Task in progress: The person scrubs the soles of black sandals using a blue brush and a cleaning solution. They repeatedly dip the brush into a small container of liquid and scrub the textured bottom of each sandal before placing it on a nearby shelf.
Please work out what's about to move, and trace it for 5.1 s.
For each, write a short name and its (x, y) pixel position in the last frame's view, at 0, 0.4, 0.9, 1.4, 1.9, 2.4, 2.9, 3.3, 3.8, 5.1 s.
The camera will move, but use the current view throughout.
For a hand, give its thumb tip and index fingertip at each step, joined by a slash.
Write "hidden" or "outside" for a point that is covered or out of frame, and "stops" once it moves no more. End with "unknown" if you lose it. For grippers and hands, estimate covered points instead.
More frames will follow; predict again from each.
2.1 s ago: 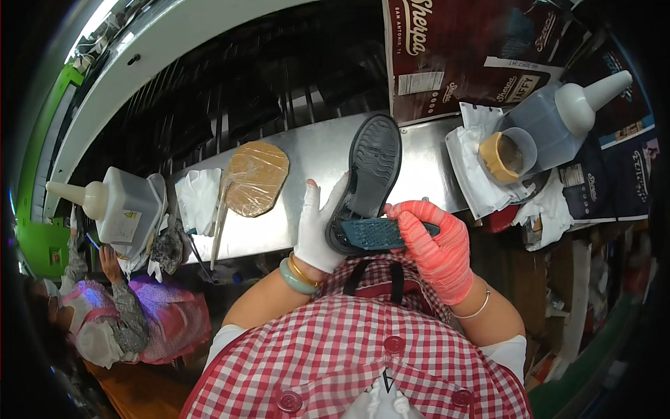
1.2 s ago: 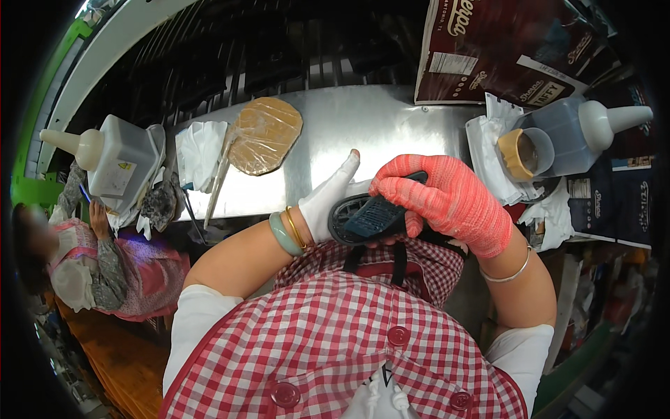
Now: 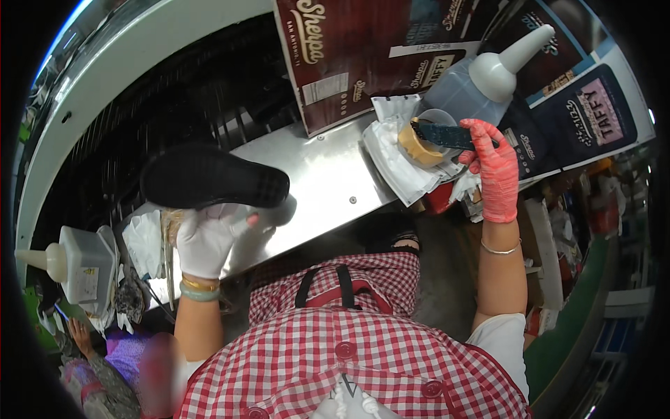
blue brush: (450, 136) (444, 141) (377, 179) (310, 206) (317, 185) (319, 154) (310, 216) (303, 246) (261, 249) (285, 213)
black sandal sole: (215, 180) (262, 218) (274, 199) (276, 187) (282, 195) (287, 204) (282, 195) (284, 199) (281, 232) (259, 223)
left hand: (188, 207)/(214, 179) (221, 243)/(254, 231) (240, 225)/(274, 209) (247, 235)/(284, 206) (260, 243)/(294, 211) (263, 255)/(297, 218) (253, 240)/(291, 216) (241, 227)/(284, 214) (234, 225)/(273, 227) (231, 240)/(234, 202)
right hand: (478, 125)/(467, 125) (464, 128)/(457, 130) (423, 155)/(405, 159) (337, 188)/(322, 184) (341, 167)/(328, 166) (343, 134)/(328, 137) (330, 195)/(318, 199) (317, 227)/(308, 229) (261, 226)/(263, 232) (291, 192)/(292, 200)

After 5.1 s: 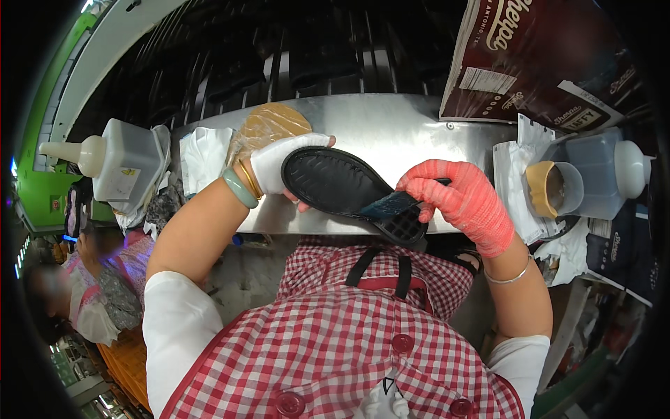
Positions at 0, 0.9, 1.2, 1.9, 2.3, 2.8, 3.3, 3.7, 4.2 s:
blue brush: (394, 203) (392, 226) (518, 185) (408, 158) (406, 159) (458, 172) (589, 219) (569, 201) (574, 205)
black sandal sole: (351, 192) (347, 200) (300, 165) hidden hidden hidden hidden hidden hidden
black sandal sole: hidden hidden hidden hidden outside hidden (383, 180) (393, 193) (406, 176)
left hand: (310, 197)/(329, 153) (310, 158)/(337, 189) (188, 203)/(282, 155) unknown
right hand: (414, 185)/(407, 190) (421, 271)/(421, 245) (529, 261)/(540, 211) (420, 198)/(421, 186) (420, 200)/(418, 186) (466, 222)/(472, 200) (605, 233)/(605, 221) (586, 200)/(580, 194) (593, 208)/(586, 200)

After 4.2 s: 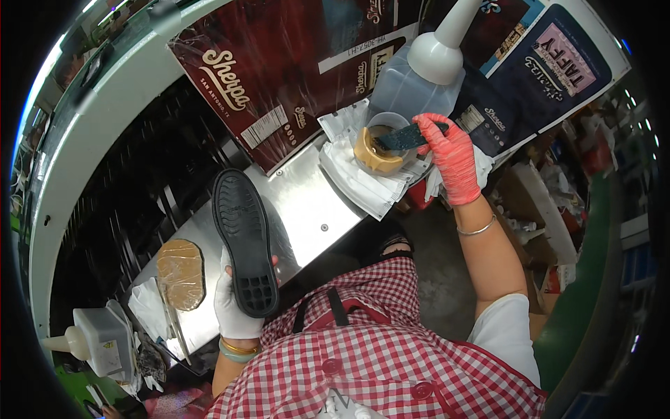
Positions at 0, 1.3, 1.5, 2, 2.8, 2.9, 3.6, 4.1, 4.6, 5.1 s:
blue brush: (406, 137) (273, 270) (271, 284) (269, 305) (242, 325) (242, 327) (292, 300) (402, 139) (402, 147) (260, 257)
black sandal sole: (245, 241) (238, 248) (232, 248) (243, 264) (271, 315) (271, 315) (274, 305) (211, 259) (239, 266) (225, 252)
left hand: (221, 266)/(247, 249) (199, 278)/(233, 243) (197, 277)/(230, 240) (206, 274)/(247, 243) (223, 272)/(286, 281) (224, 271)/(286, 283) (223, 266)/(277, 281) (190, 290)/(206, 258) (217, 291)/(241, 272) (210, 289)/(248, 253)
right hand: (423, 122)/(416, 123) (286, 244)/(278, 246) (282, 262)/(275, 262) (278, 285)/(269, 283) (229, 311)/(237, 307) (229, 312)/(237, 308) (303, 278)/(300, 279) (418, 124)/(412, 123) (427, 128)/(417, 132) (284, 232)/(271, 228)

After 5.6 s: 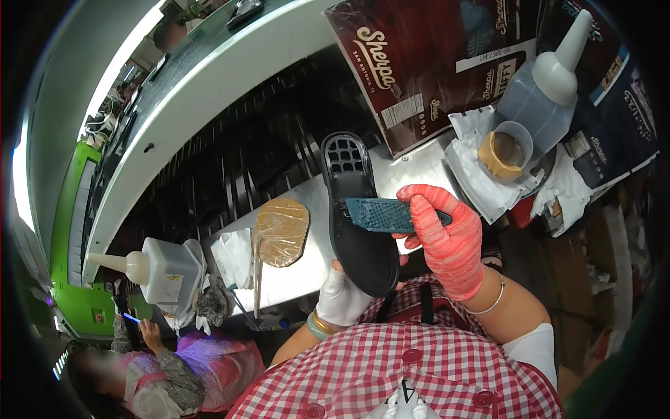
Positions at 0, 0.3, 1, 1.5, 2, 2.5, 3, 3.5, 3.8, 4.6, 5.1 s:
blue brush: (389, 215) (392, 193) (380, 252) (362, 272) (321, 265) (340, 242) (373, 234) (355, 241) (353, 261) (382, 195) (371, 199)
black sandal sole: (358, 214) (358, 219) (362, 216) (380, 227) (361, 255) (359, 249) (355, 248) (366, 254) (359, 254) (186, 60) (207, 53)
left hand: (331, 262)/(375, 231) (337, 274)/(377, 238) (321, 253)/(367, 232) (319, 246)/(363, 236) (314, 237)/(341, 254) (313, 220)/(331, 258) (313, 214)/(322, 257) (322, 220)/(343, 252) (318, 231)/(340, 266) (145, 116)/(183, 85) (127, 128)/(114, 125)
right hand: (414, 202)/(401, 197) (417, 174)/(404, 173) (399, 233)/(388, 235) (372, 250)/(367, 254) (319, 249)/(323, 251) (338, 225)/(343, 229) (377, 211)/(378, 219) (385, 240)/(375, 229) (388, 281)/(372, 268) (411, 223)/(408, 206) (394, 226)/(388, 213)

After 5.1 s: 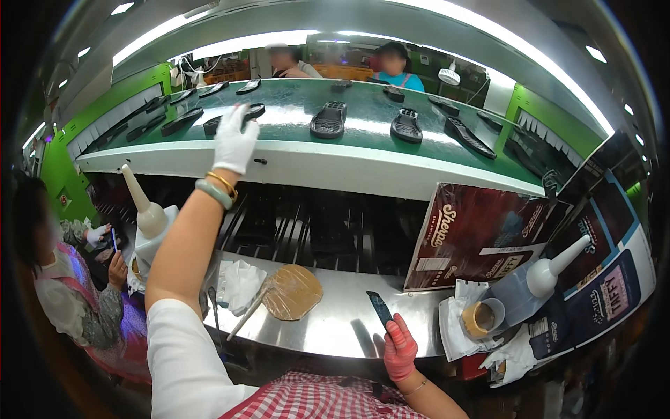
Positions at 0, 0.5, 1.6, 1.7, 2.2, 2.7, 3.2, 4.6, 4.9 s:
blue brush: (381, 310) (374, 314) (494, 320) (497, 317) (493, 326) (406, 331) (390, 345) (355, 357) (351, 359)
black sandal sole: (230, 118) (244, 117) (365, 311) (365, 316) (373, 322) (374, 325) (371, 318) (360, 366) (357, 367)
left hand: (253, 124)/(244, 108) (229, 124)/(216, 120) (343, 332)/(353, 322) (343, 334)/(358, 327) (351, 323)/(367, 320) (335, 316)/(369, 322) (332, 312)/(366, 312) (351, 320)/(377, 355) (355, 320)/(372, 360)
right hand: (385, 335)/(388, 324) (380, 338)/(383, 326) (508, 316)/(505, 315) (509, 315)/(506, 314) (514, 323)/(508, 323) (431, 322)/(419, 322) (410, 337)/(400, 337) (363, 343)/(358, 346) (359, 347)/(354, 349)

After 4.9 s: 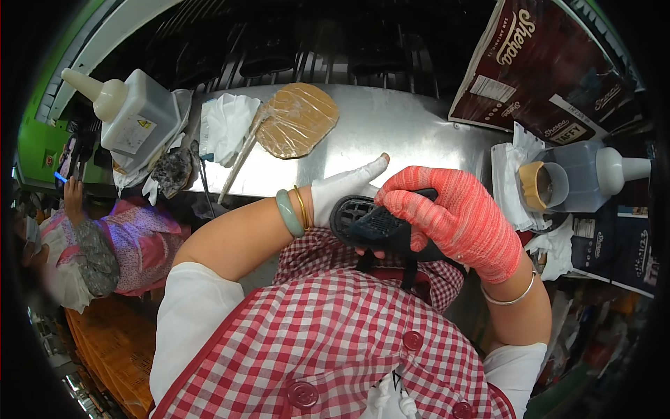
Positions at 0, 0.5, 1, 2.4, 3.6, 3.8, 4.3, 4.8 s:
blue brush: (381, 221) (408, 233) (562, 194) (454, 176) (453, 187) (438, 201) (402, 203) (357, 166)
black sandal sole: (387, 227) (385, 227) (355, 113) (416, 143) (412, 150) (407, 151) (399, 168) (355, 175)
left hand: (385, 152)/(406, 215) (378, 151)/(393, 211) (329, 126)/(362, 115) (381, 165)/(411, 157) (367, 171)/(406, 174) (359, 162)/(402, 170) (346, 153)/(388, 175) (340, 134)/(358, 161)
right hand: (397, 200)/(386, 203) (444, 225)/(431, 226) (587, 203)/(578, 195) (486, 175)/(469, 163) (483, 178)/(462, 175) (467, 191)/(447, 189) (426, 188)/(409, 184) (376, 149)/(364, 152)

